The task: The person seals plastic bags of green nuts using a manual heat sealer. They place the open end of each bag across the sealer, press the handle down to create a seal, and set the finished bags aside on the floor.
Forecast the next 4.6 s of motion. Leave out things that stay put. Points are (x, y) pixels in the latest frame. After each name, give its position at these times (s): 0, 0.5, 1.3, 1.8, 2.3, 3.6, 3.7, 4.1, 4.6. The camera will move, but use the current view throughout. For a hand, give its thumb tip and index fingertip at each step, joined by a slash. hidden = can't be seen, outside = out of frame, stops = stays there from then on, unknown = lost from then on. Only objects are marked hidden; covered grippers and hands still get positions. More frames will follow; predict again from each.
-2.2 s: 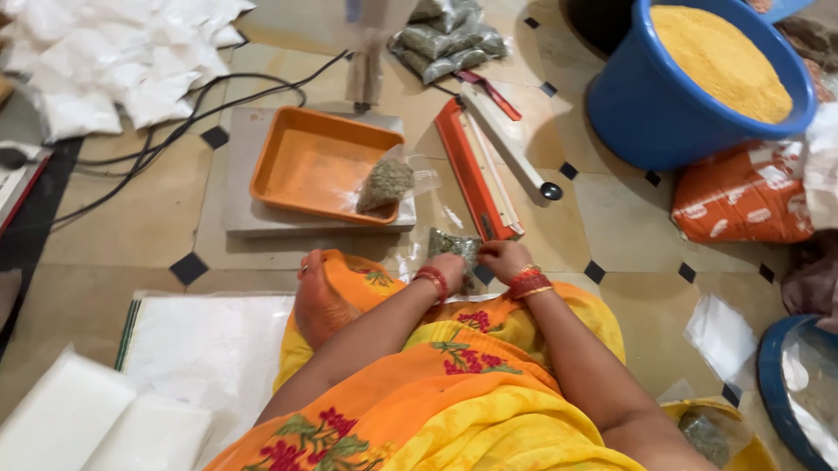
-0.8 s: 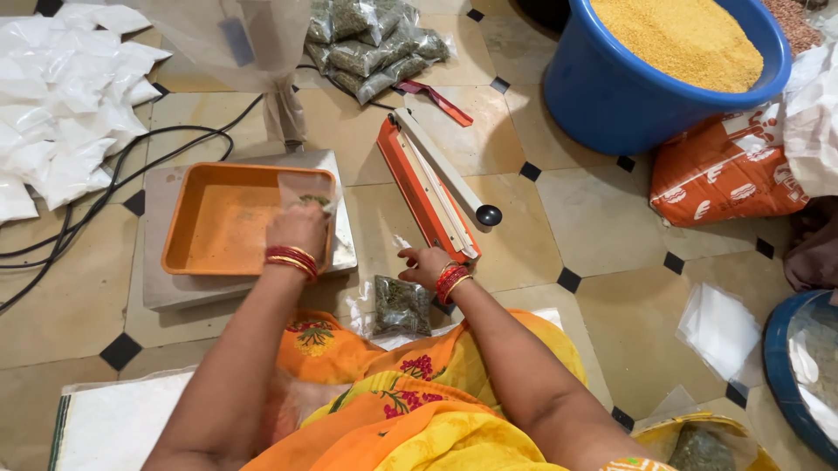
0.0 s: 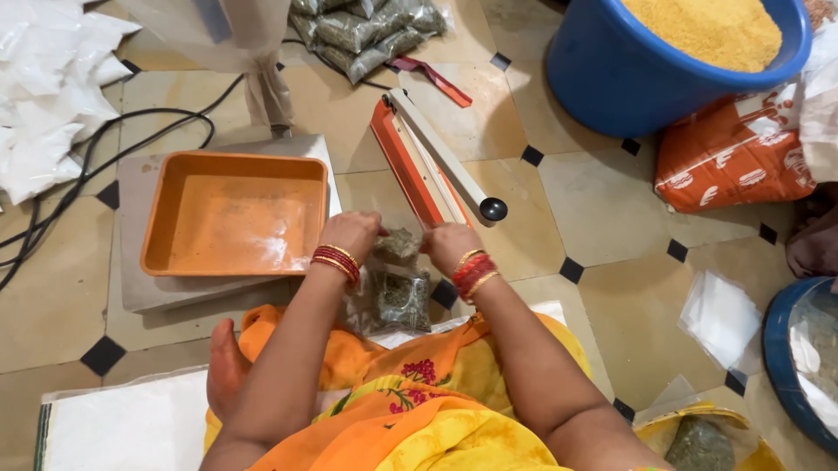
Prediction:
clear bag of green nuts: (398, 243) (400, 246) (399, 242) (404, 241) (402, 254) (412, 213) (413, 214) (411, 213) (408, 209)
left hand: (379, 231)/(376, 232) (372, 232)/(376, 232) (379, 217)/(378, 216) (384, 214)/(387, 224) (387, 219)/(387, 230) (392, 214)/(393, 211) (391, 212)/(392, 209) (393, 209)/(394, 206) (390, 202)/(393, 203)
right hand: (423, 247)/(426, 247) (417, 250)/(425, 248) (432, 236)/(434, 220) (436, 224)/(434, 227) (417, 247)/(423, 241) (455, 204)/(452, 208) (465, 208)/(470, 213) (477, 191)/(476, 177) (466, 187)/(473, 191)

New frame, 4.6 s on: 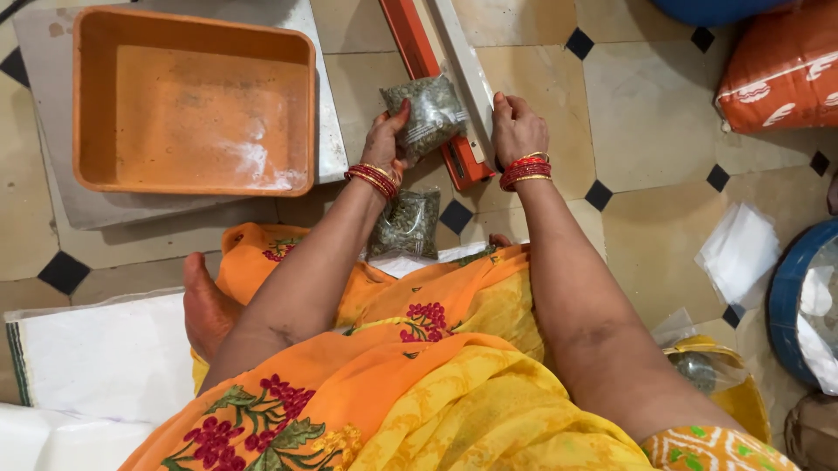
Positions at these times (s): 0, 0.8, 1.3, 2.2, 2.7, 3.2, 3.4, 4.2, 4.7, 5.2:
clear bag of green nuts: (426, 114) (429, 102) (422, 109) (427, 108) (417, 99) (407, 99) (410, 97) (411, 170) hidden hidden
left hand: (406, 103)/(408, 105) (397, 97)/(409, 100) (398, 99)/(401, 109) (397, 102)/(385, 103) (396, 105)/(354, 55) (401, 111)/(400, 90) (403, 109)/(401, 90) (314, 125)/(328, 129) (326, 143)/(335, 143) (319, 135)/(320, 141)
right hand: (500, 93)/(505, 99) (506, 87)/(501, 111) (524, 61)/(535, 56) (421, 118)/(418, 121) (405, 138)/(405, 117) (409, 137)/(402, 104) (410, 129)/(406, 103) (435, 144)/(416, 143) (394, 99)/(376, 76) (570, 335)/(588, 303)

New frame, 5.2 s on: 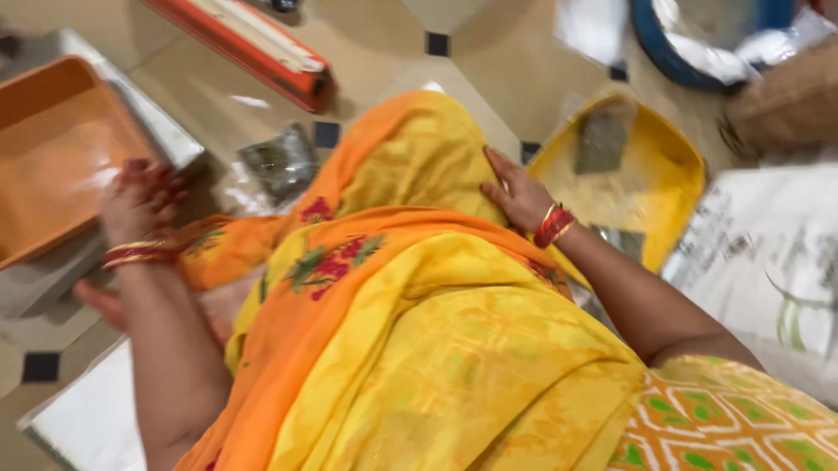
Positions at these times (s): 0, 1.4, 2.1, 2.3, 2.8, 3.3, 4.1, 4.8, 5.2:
clear bag of green nuts: (601, 137) (585, 118) (66, 78) (94, 110) (79, 105) (79, 105) (57, 103) (224, 85) (224, 77)
left hand: (131, 160)/(143, 165) (151, 180)/(153, 180) (211, 169)/(218, 171) (209, 171)/(210, 172) (205, 163)/(206, 165) (210, 171)/(206, 175) (63, 113)/(49, 117) (168, 66)/(172, 75) (185, 59)/(171, 60)
right hand: (482, 191)/(484, 151) (628, 89)/(621, 88) (55, 27)/(63, 36) (104, 100)/(103, 95) (256, 123)/(258, 118) (261, 134)/(265, 132) (243, 131)/(245, 131) (256, 54)/(259, 53) (238, 50)/(240, 42)

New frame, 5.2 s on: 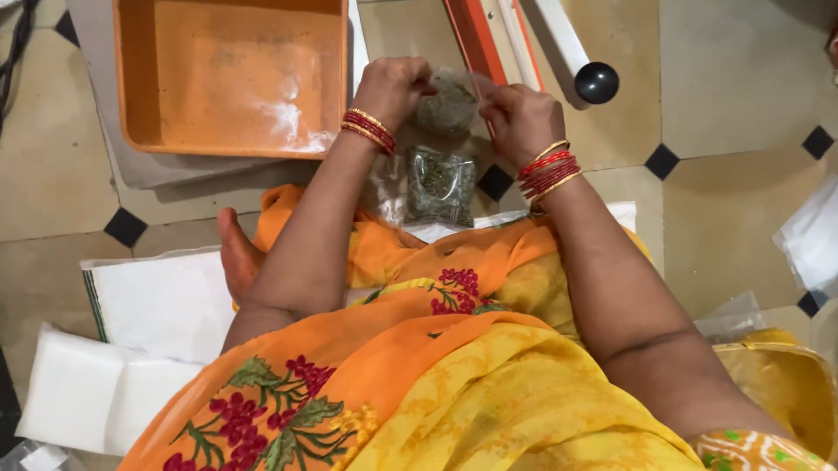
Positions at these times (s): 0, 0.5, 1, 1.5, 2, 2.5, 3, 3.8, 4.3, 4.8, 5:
clear bag of green nuts: (446, 107) (451, 111) (448, 119) (458, 105) (467, 95) (465, 88) (464, 79) (469, 59) (459, 74) (461, 90) (455, 91)
orange heat sealer with lever handle: (511, 46) (511, 46) (511, 46) (511, 46) (511, 46) (511, 46) (498, 68) (495, 69) (470, 61) (459, 58) (459, 58)
left hand: (433, 83)/(422, 77) (433, 75)/(430, 73) (434, 62)/(430, 76) (431, 52)/(409, 42) (452, 97)/(463, 101) (448, 91)/(445, 90) (451, 73)/(443, 81) (444, 50)/(450, 74) (457, 88)/(441, 91) (459, 102)/(456, 110) (455, 108)/(457, 112)
right hand: (484, 106)/(490, 101) (493, 108)/(501, 86) (477, 118)/(485, 122) (491, 85)/(502, 86) (522, 70)/(519, 82) (648, 13)/(618, 13) (540, 51)/(551, 47) (542, 40)/(540, 54) (552, 42)/(549, 59) (487, 102)/(469, 122) (479, 82)/(449, 93)

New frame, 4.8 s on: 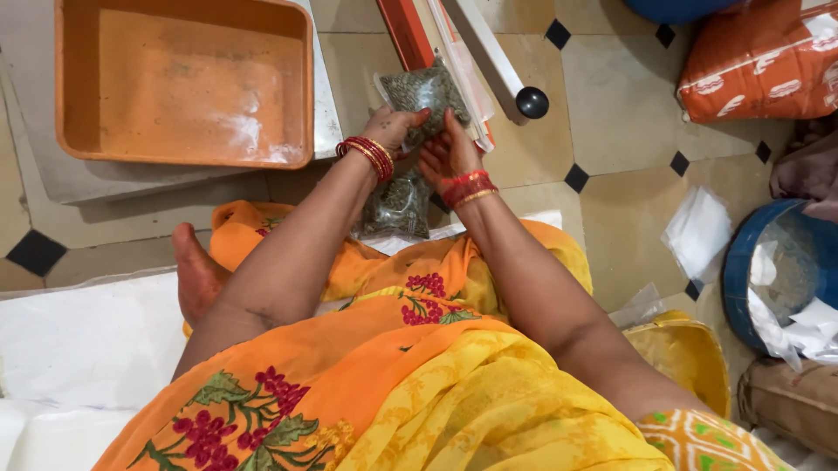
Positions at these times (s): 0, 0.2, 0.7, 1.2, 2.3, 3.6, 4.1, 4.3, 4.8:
clear bag of green nuts: (426, 99) (422, 100) (432, 90) (415, 77) (410, 5) hidden hidden hidden hidden
clear bag of green nuts: hidden hidden hidden hidden hidden (628, 426) (636, 417) (636, 418) (686, 448)
left hand: (428, 110)/(424, 118) (425, 115)/(426, 119) (408, 88)/(360, 51) (406, 95)/(397, 65) (300, 197)/(293, 178) unknown
right hand: (453, 111)/(433, 131) (448, 91)/(417, 101) (428, 91)/(419, 94) (407, 118)/(408, 89) (457, 5)/outside (643, 447)/(646, 460) (606, 440)/(612, 443) (604, 431)/(604, 429) (730, 447)/(724, 443)

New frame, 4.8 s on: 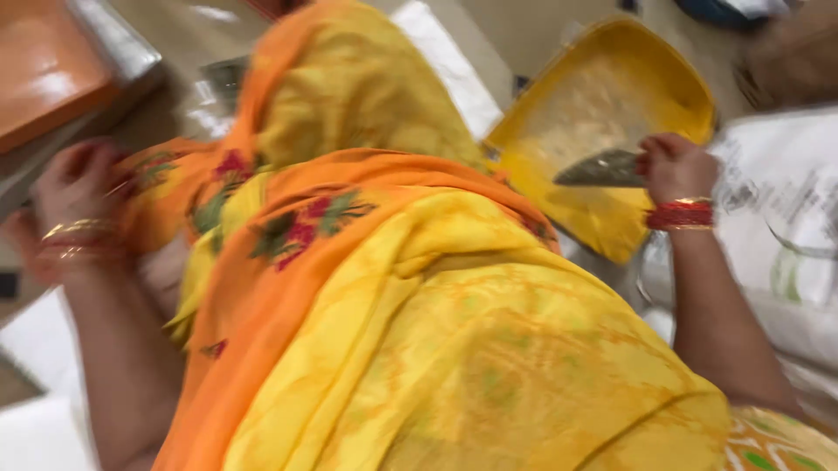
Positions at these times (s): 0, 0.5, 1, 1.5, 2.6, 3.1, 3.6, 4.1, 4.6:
clear bag of green nuts: (602, 170) (137, 23) outside outside stops
clear bag of green nuts: (225, 84) (225, 84) (225, 84) (225, 84) (225, 84) (225, 84) (225, 84) (158, 131) (197, 117)
yellow winnowing tray: (602, 131) (602, 131) (602, 131) (602, 131) (563, 101) (440, 117) stops
dark-framed eyeglasses: hidden hidden hidden hidden hidden (61, 255) (102, 437) (9, 429) (9, 429)
left hand: (94, 156)/(95, 149) (149, 139)/(143, 141) (196, 144)/(177, 131) (180, 152)/(160, 141) (173, 160)/(154, 146) (59, 238)/(67, 213) (61, 407)/(64, 413) (96, 168)/(94, 162) (157, 115)/(138, 98)
right hand: (642, 141)/(637, 140) outside outside (438, 110)/(451, 104) (501, 161)/(511, 155) (148, 237)/(114, 203) (131, 128)/(139, 110) (170, 123)/(183, 113) (168, 90)/(163, 93)

